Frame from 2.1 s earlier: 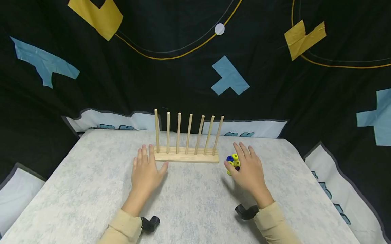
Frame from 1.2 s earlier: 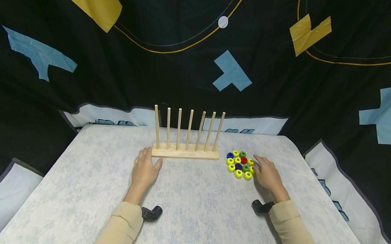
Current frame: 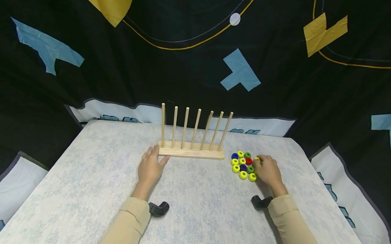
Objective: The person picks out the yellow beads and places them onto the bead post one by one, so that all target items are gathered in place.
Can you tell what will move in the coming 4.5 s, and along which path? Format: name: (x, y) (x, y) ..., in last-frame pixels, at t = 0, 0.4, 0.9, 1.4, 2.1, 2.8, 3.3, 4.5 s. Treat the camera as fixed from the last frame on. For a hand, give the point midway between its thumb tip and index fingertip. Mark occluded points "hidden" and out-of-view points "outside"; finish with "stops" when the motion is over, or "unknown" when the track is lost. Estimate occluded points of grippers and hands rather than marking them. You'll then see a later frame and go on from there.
yellow bead: (257, 159) (249, 152) (227, 146) (198, 131) (173, 102) (163, 104) (163, 110) (163, 146)
right hand: (250, 158) (241, 150) (219, 146) (191, 131) (167, 102) (157, 104) (157, 107) (173, 126)

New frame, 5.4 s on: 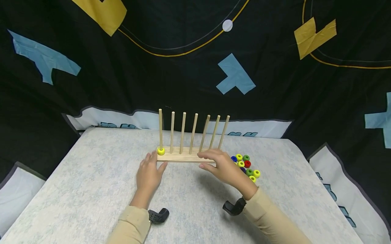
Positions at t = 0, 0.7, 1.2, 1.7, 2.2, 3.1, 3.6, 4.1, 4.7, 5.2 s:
yellow bead: (257, 174) (257, 174) (257, 174) (257, 174) (256, 173) (241, 162) (215, 153) (199, 130) (181, 110) (166, 106)
right hand: (194, 161) (226, 165) (250, 164) (251, 170) (250, 171) (235, 160) (209, 153) (194, 131) (176, 109) (161, 106)

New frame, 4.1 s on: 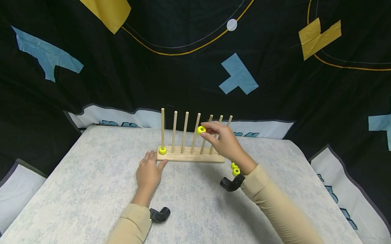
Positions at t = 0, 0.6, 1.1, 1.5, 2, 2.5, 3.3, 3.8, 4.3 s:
yellow bead: (202, 130) (183, 109) (168, 105) (164, 106) (163, 106) (163, 147) stops
right hand: (196, 130) (179, 108) (164, 105) (160, 105) (158, 105) (159, 106) (172, 120) (181, 144) (194, 161)

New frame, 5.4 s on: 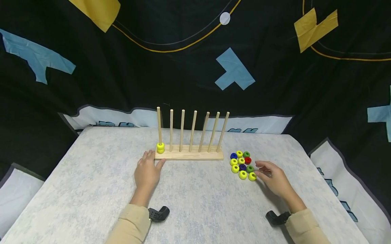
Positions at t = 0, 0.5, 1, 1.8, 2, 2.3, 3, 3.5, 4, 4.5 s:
yellow bead: (252, 176) (252, 176) (252, 176) (254, 176) (253, 175) (246, 174) (219, 166) (208, 157) (198, 136) (186, 113)
right hand: (249, 167) (249, 175) (247, 176) (247, 175) (247, 174) (240, 172) (213, 167) (202, 157) (193, 138) (181, 114)

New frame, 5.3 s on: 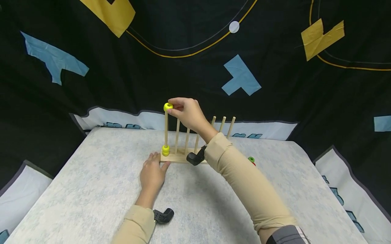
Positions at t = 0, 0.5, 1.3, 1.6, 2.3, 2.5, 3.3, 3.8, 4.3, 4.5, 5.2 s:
yellow bead: (168, 107) (165, 110) (166, 145) stops
right hand: (164, 108) (162, 110) (174, 114) (180, 130) (205, 155) (218, 154) (238, 154) (237, 154) (237, 155) (237, 155) (236, 152)

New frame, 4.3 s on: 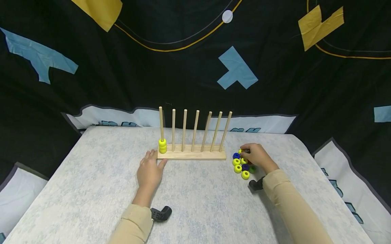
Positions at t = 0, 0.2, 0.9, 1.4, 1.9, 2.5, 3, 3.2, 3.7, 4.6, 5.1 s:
yellow bead: (241, 151) (241, 151) (240, 149) (226, 151) (206, 144) (191, 117) (177, 105) (172, 104) (161, 104) (162, 138) (162, 138)
right hand: (235, 150) (235, 151) (234, 147) (219, 150) (201, 145) (186, 117) (172, 105) (166, 103) (156, 103) (154, 109) (156, 108)

